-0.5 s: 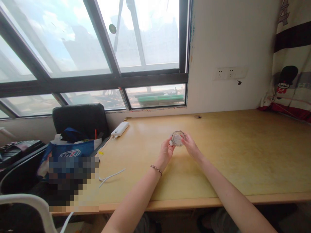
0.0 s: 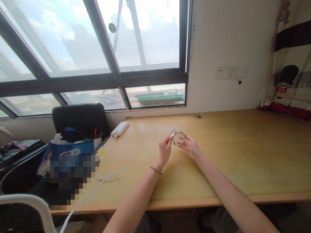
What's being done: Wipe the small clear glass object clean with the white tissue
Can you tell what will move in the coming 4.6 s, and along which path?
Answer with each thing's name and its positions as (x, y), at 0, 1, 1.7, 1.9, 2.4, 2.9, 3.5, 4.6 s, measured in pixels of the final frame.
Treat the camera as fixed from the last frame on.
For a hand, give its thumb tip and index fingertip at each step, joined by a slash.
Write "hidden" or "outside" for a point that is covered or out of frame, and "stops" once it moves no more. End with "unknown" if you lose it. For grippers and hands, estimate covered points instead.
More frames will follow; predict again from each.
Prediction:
white tissue: (172, 136) (178, 139) (178, 141) (175, 141) (176, 139) (176, 141) (174, 136) (183, 143)
left hand: (173, 139)/(176, 135) (187, 150)/(188, 146) (188, 149)/(183, 150) (184, 145)/(181, 151) (183, 145)/(182, 143) (183, 146)/(184, 150) (171, 140)/(176, 135) (184, 146)/(189, 145)

